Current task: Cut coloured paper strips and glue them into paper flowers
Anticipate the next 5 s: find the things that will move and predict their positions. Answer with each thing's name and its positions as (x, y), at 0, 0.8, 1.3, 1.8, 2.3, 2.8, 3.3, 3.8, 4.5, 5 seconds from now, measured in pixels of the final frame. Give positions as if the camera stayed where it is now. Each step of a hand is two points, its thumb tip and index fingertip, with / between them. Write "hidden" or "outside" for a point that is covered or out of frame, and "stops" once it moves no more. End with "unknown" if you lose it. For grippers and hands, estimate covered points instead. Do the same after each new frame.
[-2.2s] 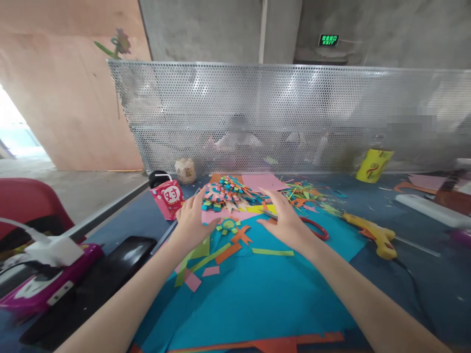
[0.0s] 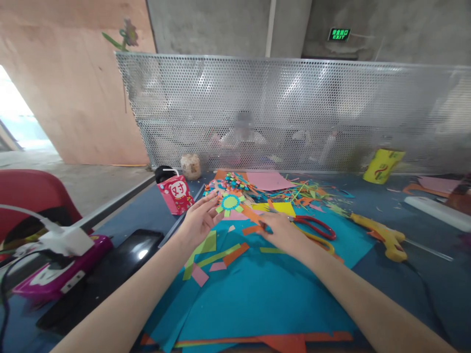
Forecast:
green and blue paper flower: (230, 203) (250, 228) (237, 214) (241, 216) (242, 214) (243, 215) (243, 215) (237, 209) (264, 251) (264, 251)
notched orange paper strip: (249, 213) (270, 209) (250, 235) (257, 236) (256, 237) (258, 236) (257, 236) (248, 202) (270, 261) (270, 261)
notched orange paper strip: (250, 230) (250, 230) (250, 230) (250, 230) (250, 230) (250, 230) (250, 230) (250, 230) (250, 220) (254, 217)
left hand: (218, 200)/(217, 195) (249, 225)/(252, 224) (231, 204)/(226, 203) (242, 215)/(233, 195) (240, 215)/(229, 195) (243, 215)/(230, 195) (242, 215)/(230, 197) (235, 212)/(228, 195) (246, 220)/(245, 215) (247, 220)/(247, 217)
right hand: (261, 228)/(255, 226) (272, 211)/(266, 209) (254, 230)/(246, 235) (256, 224)/(256, 233) (254, 225)/(252, 231) (254, 223)/(262, 235) (253, 223)/(262, 237) (267, 215)/(259, 202) (258, 221)/(257, 219) (265, 216)/(266, 217)

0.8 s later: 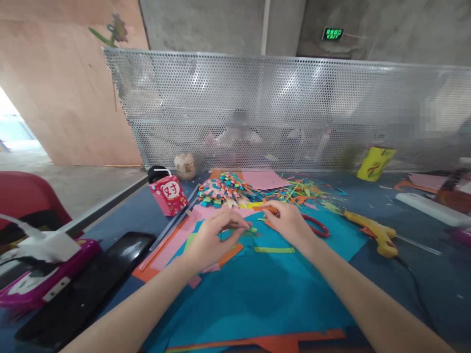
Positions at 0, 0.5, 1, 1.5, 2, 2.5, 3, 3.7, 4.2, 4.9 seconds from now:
green and blue paper flower: (243, 228) (230, 215) (234, 216) (235, 215) (236, 215) (236, 215) (229, 209) (258, 251) stops
notched orange paper strip: (263, 209) (243, 236) (250, 237) (249, 237) (251, 237) (250, 237) (241, 202) (263, 261) stops
notched orange paper strip: (243, 229) (243, 229) (243, 229) (243, 229) (243, 229) (243, 229) (243, 229) (243, 221) (247, 218) (239, 206)
left hand: (241, 226)/(244, 224) (223, 204)/(218, 203) (234, 215)/(225, 196) (233, 215)/(221, 195) (235, 215)/(222, 195) (234, 216)/(222, 197) (227, 212)/(220, 196) (239, 220)/(238, 216) (239, 220)/(239, 218) (227, 209)/(227, 208)
right hand: (265, 211)/(260, 209) (248, 230)/(239, 235) (249, 225)/(250, 234) (247, 226)/(245, 231) (247, 224)/(254, 235) (245, 224)/(255, 237) (260, 215)/(252, 201) (251, 221)/(250, 220) (258, 216)/(259, 217) (258, 217)/(254, 217)

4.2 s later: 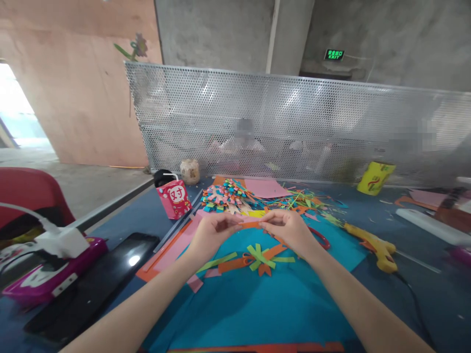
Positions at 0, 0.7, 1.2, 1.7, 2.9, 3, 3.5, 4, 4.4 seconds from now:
red and yellow scissors: (318, 238) (318, 238) (318, 238) (318, 238) (318, 238) (318, 238) (318, 238) (318, 238) (288, 236)
notched orange paper strip: (250, 225) (243, 213) (244, 224) (243, 224) (255, 225) (255, 221) (252, 222) (258, 215) (249, 219)
short orange paper strip: (233, 265) (233, 265) (233, 265) (233, 265) (233, 265) (233, 265) (238, 262) (228, 234) (227, 226)
left hand: (243, 226)/(243, 224) (231, 215)/(231, 214) (234, 220)/(235, 216) (230, 214)/(233, 209) (244, 265)/(247, 241) (247, 270)/(250, 247) (235, 270)/(244, 242) (233, 232)/(235, 235) (230, 224)/(231, 228)
right hand: (260, 224)/(261, 225) (261, 224)/(257, 224) (255, 231)/(255, 235) (254, 231)/(252, 237) (260, 228)/(254, 226) (261, 226)/(256, 225) (262, 226)/(259, 230) (267, 222)/(260, 220) (281, 223)/(277, 219)

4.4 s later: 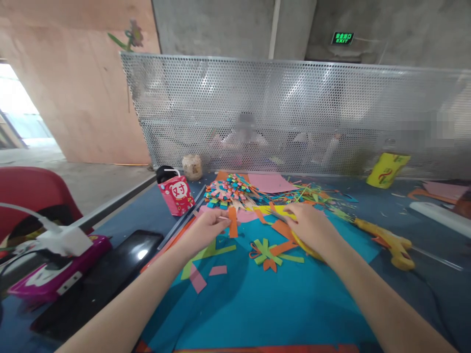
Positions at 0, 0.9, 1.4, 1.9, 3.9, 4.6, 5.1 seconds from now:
red and yellow scissors: (298, 233) (293, 201) (267, 230) (261, 235) (263, 238) (263, 239) (264, 243)
short orange paper strip: (233, 223) (220, 200) (214, 193) (220, 199) (216, 194) (218, 201) (221, 201)
long wide orange paper strip: (284, 231) (287, 226) (258, 256) stops
left hand: (235, 221)/(237, 224) (219, 202)/(217, 204) (212, 196)/(207, 197) (220, 200)/(217, 202) (213, 196)/(212, 196) (217, 198)/(218, 199) (219, 199)/(218, 199)
right hand: (289, 218)/(284, 215) (293, 207)/(300, 198) (259, 233)/(267, 236) (255, 237)/(266, 245) (258, 246)/(270, 251) (259, 243)/(270, 250) (258, 248)/(275, 255)

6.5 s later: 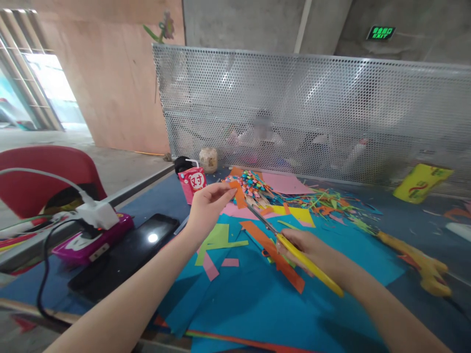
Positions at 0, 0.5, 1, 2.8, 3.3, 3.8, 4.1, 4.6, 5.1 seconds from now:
left hand: (236, 191)/(235, 192) (237, 193)/(237, 193) (237, 193)/(237, 193) (243, 197)/(240, 201) (238, 194)/(237, 196) stops

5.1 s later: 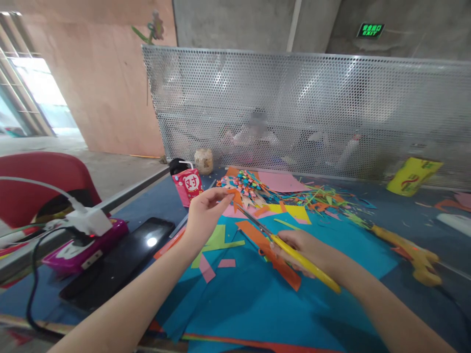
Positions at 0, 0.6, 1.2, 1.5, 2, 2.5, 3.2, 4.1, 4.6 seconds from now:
red and yellow scissors: (279, 241) (278, 241) (278, 240) (281, 238) (289, 227) (287, 229) (288, 231) (287, 233) (296, 231)
short orange paper strip: (235, 198) (235, 197) (235, 197) (225, 191) (234, 196) (244, 203) (244, 203) (244, 203) (241, 208)
left hand: (233, 196)/(233, 195) (233, 196)/(232, 196) (233, 195)/(232, 195) (224, 190)/(222, 191) (236, 201)/(232, 199) (239, 208)/(241, 202) (240, 207)/(241, 202) (240, 207)/(241, 203) (241, 206)/(240, 207)
right hand: (270, 245)/(282, 256) (269, 244)/(285, 255) (269, 243)/(285, 256) (273, 243)/(285, 254) (279, 226)/(281, 223) (277, 230)/(277, 225) (275, 230)/(282, 238) (274, 230)/(283, 242) (297, 231)/(302, 227)

